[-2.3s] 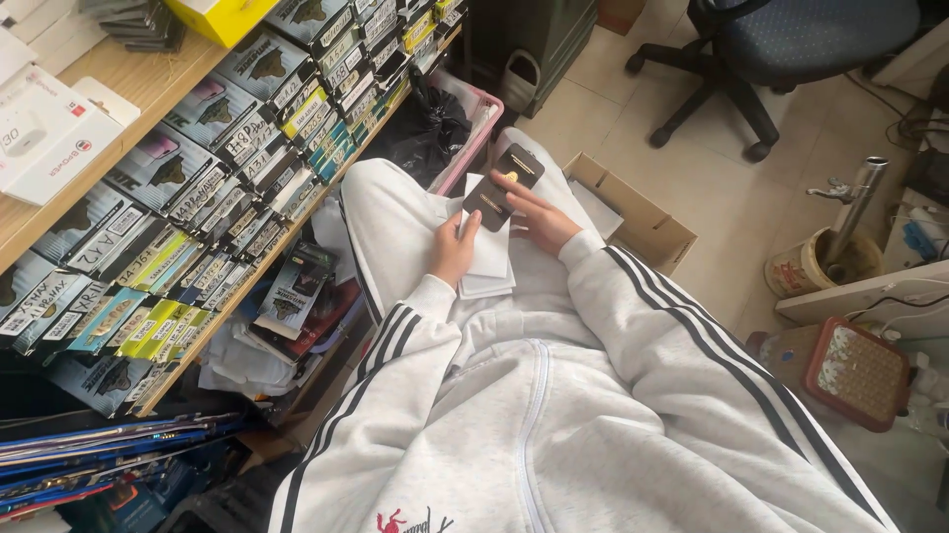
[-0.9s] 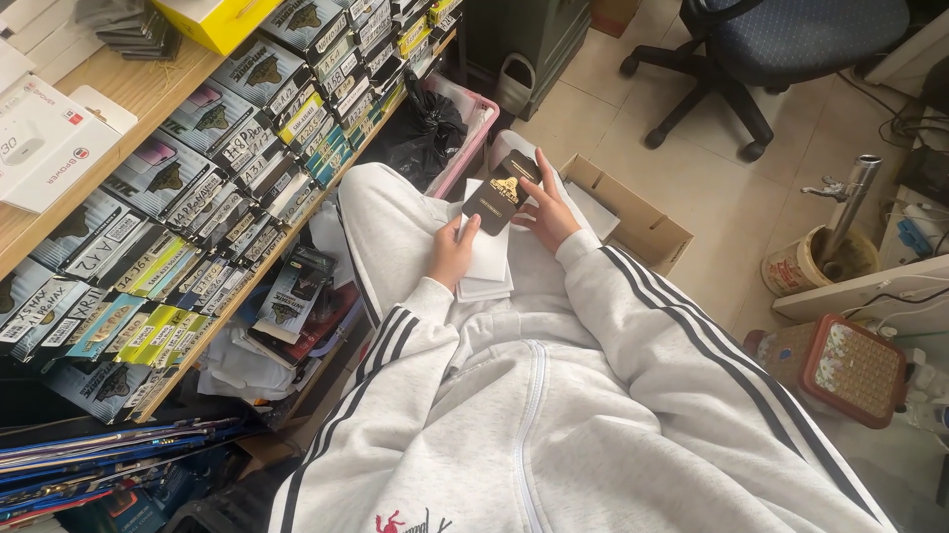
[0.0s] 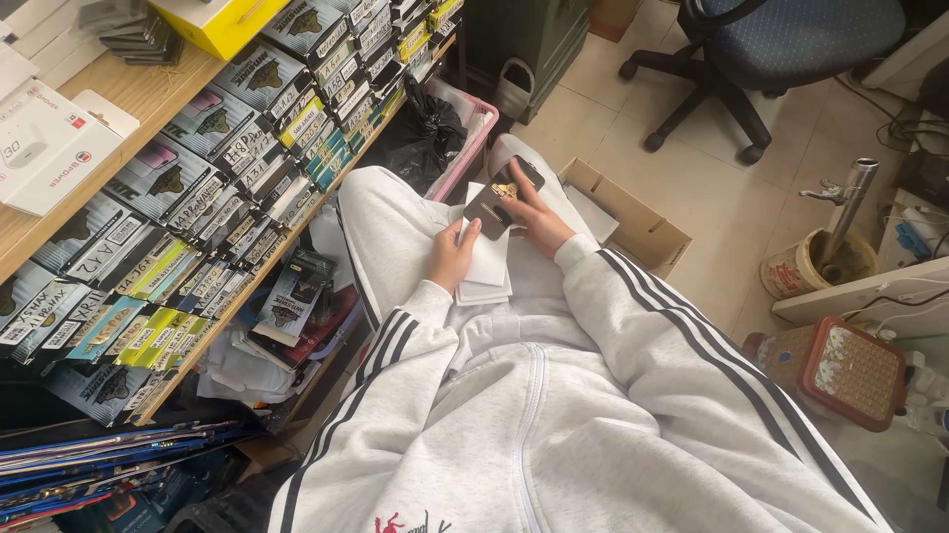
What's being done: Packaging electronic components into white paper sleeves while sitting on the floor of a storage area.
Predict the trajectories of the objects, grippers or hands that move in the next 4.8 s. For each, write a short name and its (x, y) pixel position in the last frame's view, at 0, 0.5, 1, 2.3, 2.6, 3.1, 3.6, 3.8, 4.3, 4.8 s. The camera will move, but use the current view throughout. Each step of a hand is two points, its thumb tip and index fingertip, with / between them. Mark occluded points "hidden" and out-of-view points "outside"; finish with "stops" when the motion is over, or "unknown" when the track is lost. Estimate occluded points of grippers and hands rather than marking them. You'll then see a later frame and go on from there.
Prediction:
black screen protector with gold logo: (504, 195) (503, 197) (500, 191) (498, 193) (483, 183) (485, 185) (496, 191) (497, 189) (503, 196) (505, 196)
left hand: (480, 216)/(482, 241) (481, 217)/(484, 236) (473, 218)/(477, 236) (473, 211)/(477, 237) (458, 211)/(467, 226) (462, 211)/(469, 229) (472, 212)/(476, 236) stops
right hand: (501, 197)/(512, 157) (504, 195)/(496, 170) (489, 231)/(472, 205) (510, 187)/(521, 157) (487, 234)/(470, 212) (501, 201)/(486, 190) (492, 216)/(491, 178) (487, 231)/(470, 208) (507, 194)/(513, 159) (506, 192)/(504, 163)

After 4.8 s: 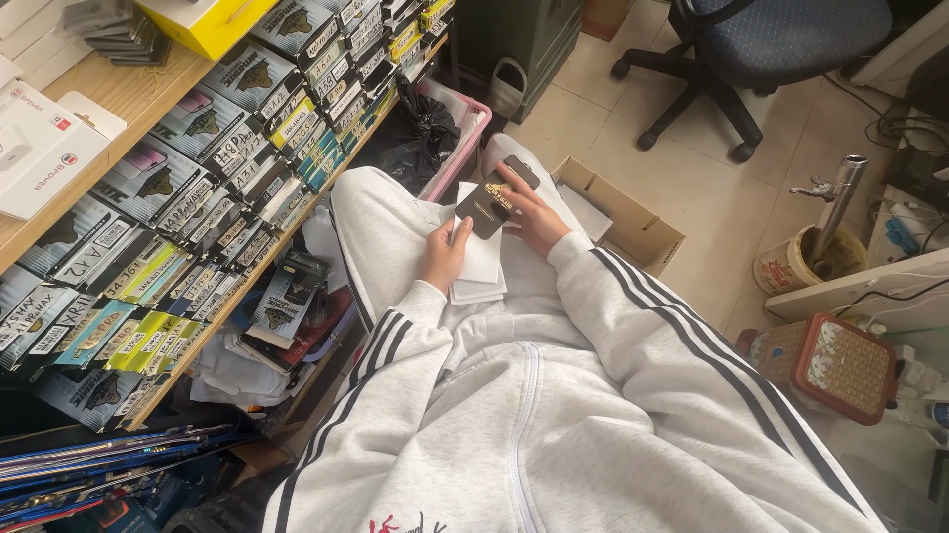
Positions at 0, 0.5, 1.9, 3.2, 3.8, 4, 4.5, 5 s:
left hand: (471, 214)/(474, 237) (470, 217)/(474, 238) (470, 221)/(477, 233) (474, 225)/(482, 236) (474, 230)/(472, 234) (475, 230)/(473, 231) (462, 234)/(465, 242) (474, 230)/(462, 232)
right hand: (499, 191)/(497, 162) (480, 239)/(465, 204) (493, 222)/(479, 193) (503, 202)/(501, 189) (506, 198)/(504, 193) (514, 186)/(519, 190) (900, 341)/(841, 331) outside

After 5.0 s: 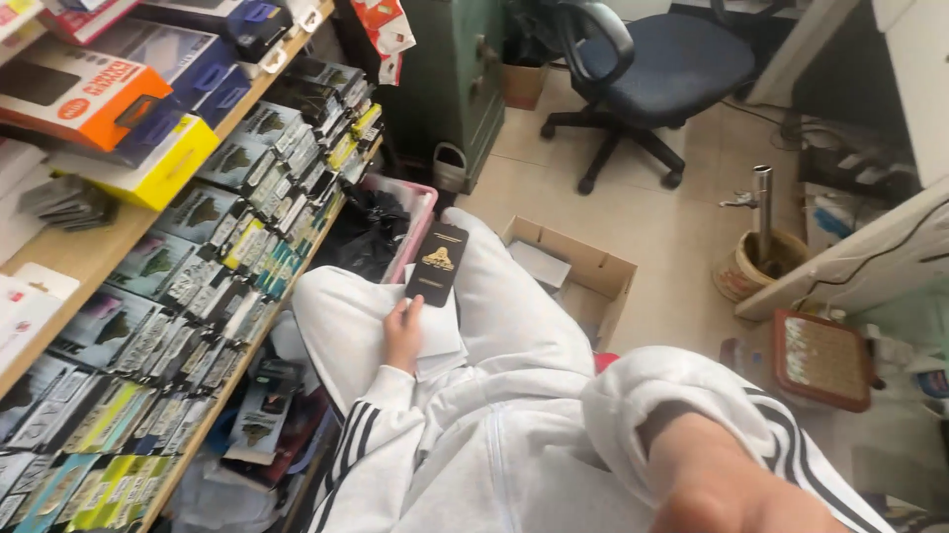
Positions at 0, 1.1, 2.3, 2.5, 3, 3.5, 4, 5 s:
black screen protector with gold logo: (437, 264) (423, 258) (440, 259) (427, 258) (436, 259) (442, 262) (435, 261) (415, 249)
white paper sleeve: (436, 323) (429, 315) (436, 317) (429, 318) (437, 317) (441, 321) (438, 318) (430, 304)
left hand: (423, 294)/(414, 298) (410, 291)/(417, 296) (422, 291)/(427, 291) (413, 286)/(404, 290) (423, 287)/(420, 288) (427, 290)/(434, 298) (421, 289)/(430, 293) (408, 283)/(410, 282)
right hand: (754, 488)/(756, 507) (438, 266)/(417, 268) (462, 233)/(460, 217) (430, 262)/(416, 256) (440, 245)/(433, 224) (450, 238)/(449, 216) (438, 248)/(430, 230) (427, 284)/(412, 275)

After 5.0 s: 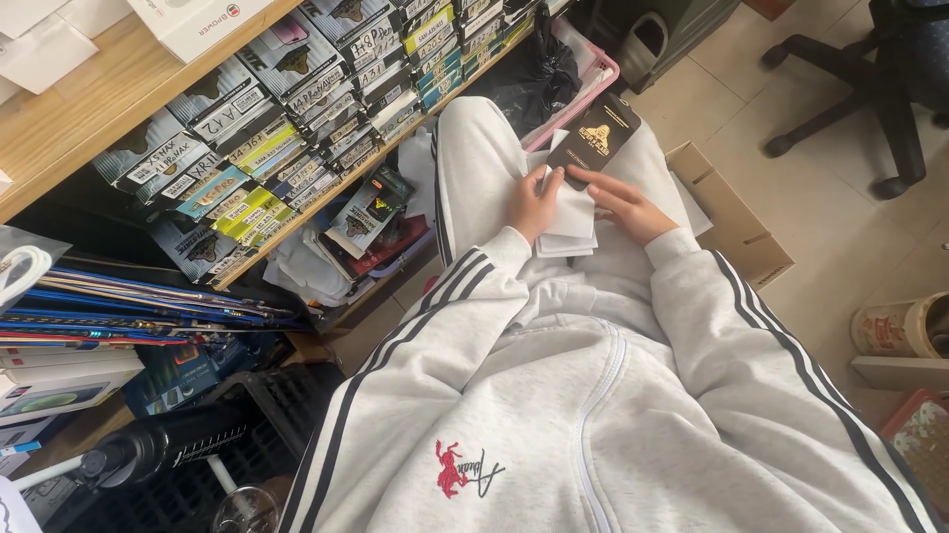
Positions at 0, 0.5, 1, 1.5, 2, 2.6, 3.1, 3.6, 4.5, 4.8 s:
black screen protector with gold logo: (593, 141) (608, 158) (613, 164) (614, 158) (600, 143) (608, 147) (609, 156) (651, 131) (608, 157) (602, 161)
white paper sleeve: (569, 206) (574, 219) (574, 226) (573, 220) (570, 209) (573, 213) (576, 221) (579, 212) (560, 222) (558, 219)
left hand: (563, 173)/(560, 173) (574, 183)/(574, 191) (579, 184)/(580, 194) (575, 183)/(578, 194) (570, 169)/(561, 169) (579, 174)/(573, 177) (573, 166)/(575, 172) (582, 181)/(578, 194) (576, 178)/(575, 187) (569, 173)/(566, 182)
right hand: (591, 185)/(577, 167) (639, 145)/(653, 119) (643, 141)/(651, 117) (612, 168)/(595, 147) (595, 179)/(586, 152) (649, 146)/(665, 125) (625, 153)/(616, 144) (667, 137)/(662, 131) (640, 139)/(631, 140) (627, 147)/(616, 151)

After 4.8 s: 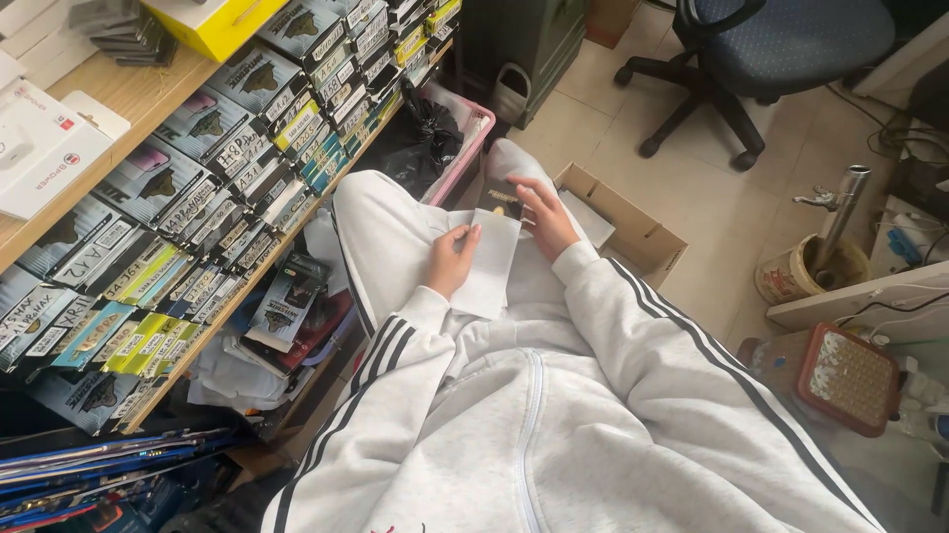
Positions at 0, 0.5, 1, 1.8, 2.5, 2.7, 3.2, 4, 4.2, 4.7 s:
white paper sleeve: (485, 264) (497, 251) (620, 237) (594, 229) (594, 229) (594, 229) (594, 229) (594, 229) (594, 229) hidden
white paper sleeve: hidden hidden (495, 244) (497, 254) (481, 266) (478, 267) (478, 266) (495, 241) (497, 249) (504, 244)
stack of white paper sleeves: (467, 266) (476, 275) (493, 253) (495, 256) (479, 272) (477, 275) (476, 275) (474, 308) stops
left hand: (474, 225)/(476, 232) (478, 213)/(468, 224) (496, 227)/(510, 233) (499, 242)/(507, 229) (476, 248)/(490, 234) (474, 248)/(487, 233) (480, 248)/(477, 228) (497, 243)/(484, 237) (499, 245)/(490, 240) (501, 239)/(498, 250)
right hand: (517, 192)/(510, 197) (512, 205)/(511, 186) (646, 227)/(644, 225) (618, 179)/(616, 176) (594, 486)/(607, 522) (521, 511)/outside (507, 191)/(519, 192) (526, 191)/(516, 202) (515, 202)/(513, 217) (544, 180)/(556, 184)

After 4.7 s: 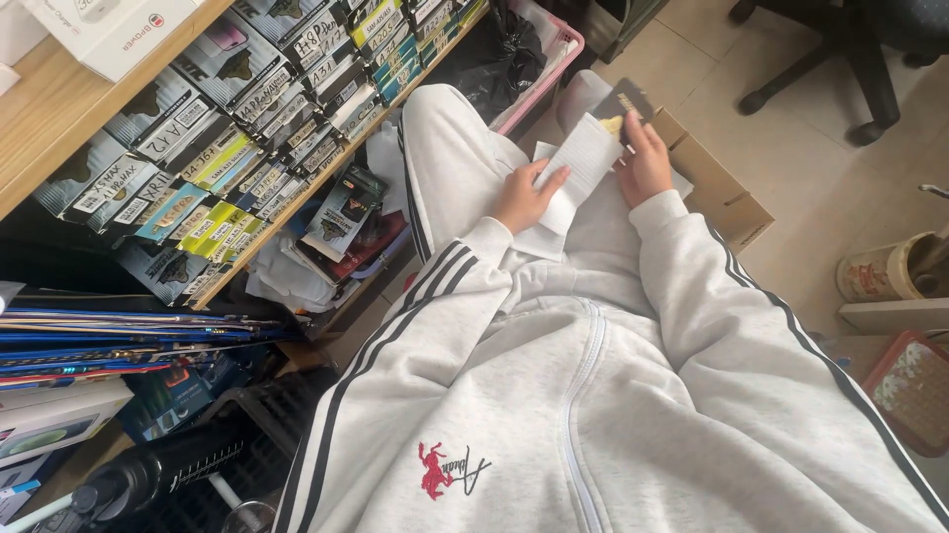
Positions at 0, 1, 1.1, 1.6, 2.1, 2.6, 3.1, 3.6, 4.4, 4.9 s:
black screen protector with gold logo: (617, 118) (574, 120) (569, 121) (583, 140) (583, 131) (578, 133) (580, 138) (578, 145) (576, 126) (573, 127)
white paper sleeve: (574, 173) (542, 174) (538, 170) (543, 182) (545, 179) (540, 181) (542, 185) (542, 186) (542, 175) (543, 176)
left hand: (573, 167)/(564, 179) (542, 149)/(546, 162) (535, 147)/(540, 157) (549, 154)/(546, 175) (542, 152)/(545, 165) (538, 157)/(542, 167) (544, 158)/(546, 174) (543, 161)/(544, 176) (539, 151)/(541, 165) (538, 152)/(543, 162)
right hand: (629, 108)/(637, 117) (584, 135)/(570, 111) (569, 152)/(552, 134) (620, 110)/(627, 85) (574, 146)/(555, 130) (557, 175)/(544, 144) (580, 142)/(582, 104) (597, 122)/(611, 89) (574, 143)/(576, 106) (602, 121)/(618, 87)

